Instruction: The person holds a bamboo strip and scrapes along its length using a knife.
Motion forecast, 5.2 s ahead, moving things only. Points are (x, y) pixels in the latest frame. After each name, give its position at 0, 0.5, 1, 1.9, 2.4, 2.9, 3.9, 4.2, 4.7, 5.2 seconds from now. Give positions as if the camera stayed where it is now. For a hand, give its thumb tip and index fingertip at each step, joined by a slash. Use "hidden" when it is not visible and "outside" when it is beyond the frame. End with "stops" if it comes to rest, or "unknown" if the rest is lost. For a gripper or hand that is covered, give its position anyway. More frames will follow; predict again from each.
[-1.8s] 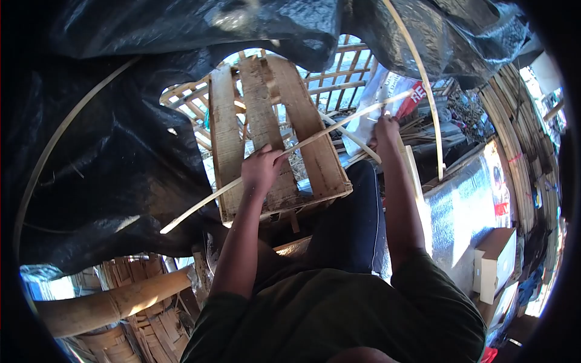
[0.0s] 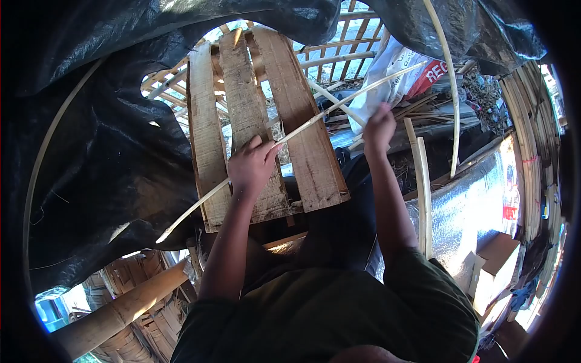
long thin bamboo strip: (295, 132) (296, 132) (297, 131) (296, 132) (296, 133) (293, 135) (273, 138) (262, 142) (291, 136) (298, 152)
knife with pink handle: (385, 103) (360, 107) (333, 112) (376, 99) (336, 110) (305, 136) (367, 117) (323, 172) (370, 221) (370, 140)
right hand: (355, 109)/(354, 112) (349, 114)/(347, 120) (354, 114)/(351, 132) (356, 110)/(357, 124) (351, 112)/(351, 133) (334, 121)/(342, 139) (370, 126)/(375, 130) (351, 172)/(355, 171) (385, 213)/(388, 213) (378, 157)/(376, 162)

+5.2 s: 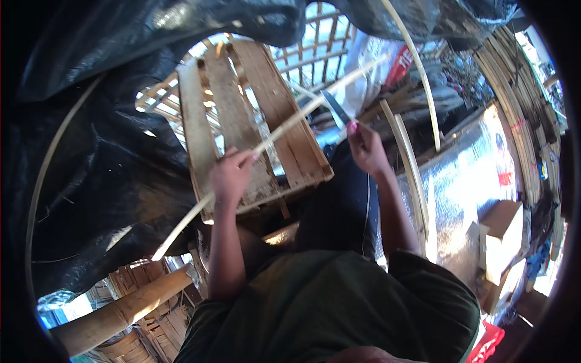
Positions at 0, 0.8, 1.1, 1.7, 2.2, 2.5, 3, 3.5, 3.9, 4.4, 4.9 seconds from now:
long thin bamboo strip: (278, 132) (265, 137) (268, 127) (266, 130) (263, 130) (261, 133) (256, 136) (251, 138) stops
knife with pink handle: (340, 113) (302, 87) (307, 87) (314, 89) (307, 93) (301, 92) (299, 95) (291, 102) (274, 113) (274, 113) (262, 119)
left hand: (254, 155)/(249, 153) (219, 183)/(214, 179) (231, 162)/(227, 161) stops
right hand: (350, 127)/(350, 133) (314, 101)/(315, 94) (319, 94)/(322, 92) (319, 89)/(331, 99) (309, 87)/(320, 103) (294, 95)/(311, 108) (299, 98)/(311, 105) (289, 98)/(308, 112) (279, 111)/(296, 111) (272, 114)/(286, 118) (264, 118)/(285, 128)

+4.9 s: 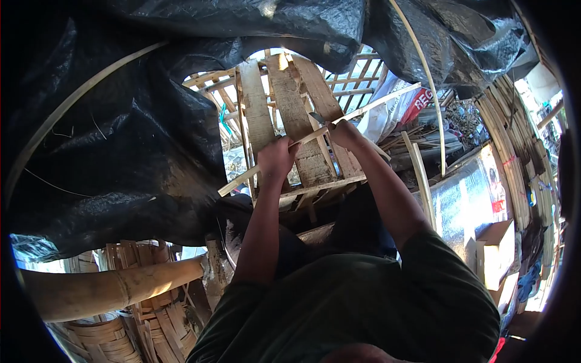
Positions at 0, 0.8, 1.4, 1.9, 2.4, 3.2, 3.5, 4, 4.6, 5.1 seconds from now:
long thin bamboo strip: (320, 132) (320, 134) (326, 136) (334, 130) (347, 121) (341, 122) (339, 121) (339, 123) (350, 117) (353, 115)
knife with pink handle: (322, 122) (322, 121) (327, 126) (361, 120) (364, 114) (335, 129) (357, 126) (353, 123) (365, 112) (361, 111)
left hand: (300, 145)/(289, 146) (301, 147)/(290, 146) (297, 151)/(294, 148) (285, 161)/(282, 156) (300, 144)/(294, 145) (301, 143)/(293, 146) (300, 142)/(292, 147) (290, 150)/(288, 147) (301, 147)/(295, 149) (303, 143)/(295, 146)
right hand: (326, 120)/(337, 133) (327, 121)/(336, 129) (331, 126)/(342, 134) (364, 124)/(367, 137) (372, 118)/(374, 130) (345, 132)/(352, 144) (353, 132)/(357, 141) (357, 125)/(363, 138) (370, 111)/(371, 123) (365, 111)/(368, 123)

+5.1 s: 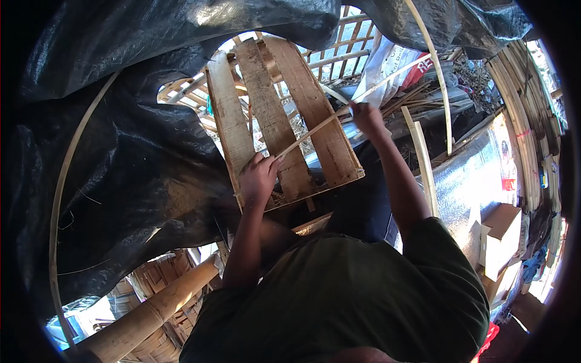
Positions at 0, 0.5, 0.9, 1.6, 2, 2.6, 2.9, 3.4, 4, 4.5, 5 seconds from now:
long thin bamboo strip: (334, 116) (333, 117) (334, 116) (328, 120) (324, 123) (323, 123) (324, 121) (320, 126) (326, 127) (328, 133) (324, 135)
knife with pink handle: (348, 100) (337, 106) (351, 96) (343, 108) (328, 116) (334, 115) (340, 107) (326, 114) (333, 109) (324, 116) (317, 121)
right hand: (352, 101)/(358, 112) (345, 107)/(352, 116) (351, 100)/(358, 112) (337, 117)/(346, 127) (334, 118)/(341, 130) (337, 116)/(348, 124) (340, 111)/(350, 121) (331, 117)/(341, 124) (331, 126)/(333, 123) (333, 129)/(333, 130) (330, 131)/(333, 136)

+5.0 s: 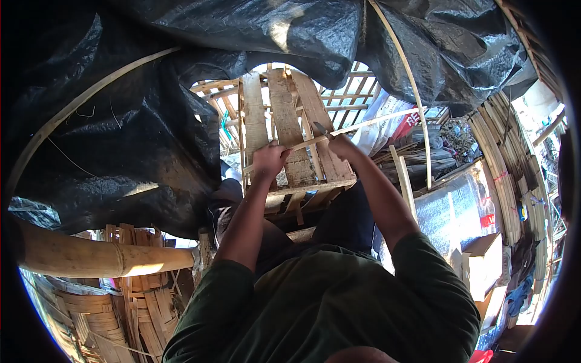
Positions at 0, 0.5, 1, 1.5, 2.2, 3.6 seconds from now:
knife with pink handle: (324, 132) (332, 133) (304, 143) (340, 134) (328, 132) (347, 129)
left hand: (291, 151)/(283, 153) (290, 150)/(282, 152) (289, 153)/(282, 154) (266, 158)/(264, 155) (280, 152)/(276, 153) (279, 155)/(276, 156)
right hand: (333, 141)/(334, 147) (327, 140)/(325, 135) (312, 149)/(314, 153) (345, 138)/(348, 150) (337, 134)/(338, 148) (344, 137)/(348, 147)

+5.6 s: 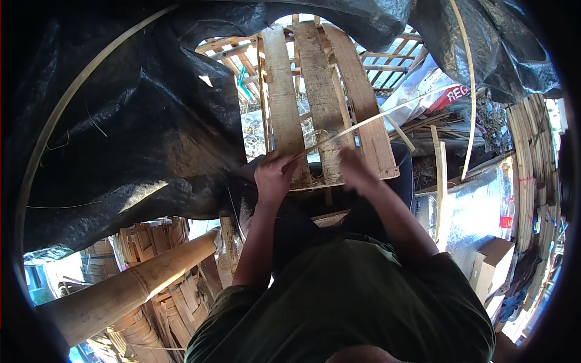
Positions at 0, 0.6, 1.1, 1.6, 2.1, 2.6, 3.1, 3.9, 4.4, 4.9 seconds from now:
knife with pink handle: (338, 141) (339, 144) (355, 119) (383, 100) (379, 97) (385, 108) (375, 115) (344, 127) (371, 112) (368, 118)
left hand: (297, 161)/(294, 157) (296, 160)/(292, 157) (289, 162)/(285, 157) (247, 169)/(242, 164) (314, 142)/(312, 128) (336, 141)/(330, 140) (333, 142)/(326, 141) stops
right hand: (345, 155)/(349, 147) (342, 141)/(338, 154) (361, 135)/(359, 146) (391, 117)/(392, 108) (384, 113)/(387, 111) (393, 116)/(392, 120) (371, 122)/(378, 129) (356, 131)/(360, 140) (367, 119)/(369, 127) (370, 123)/(373, 130)

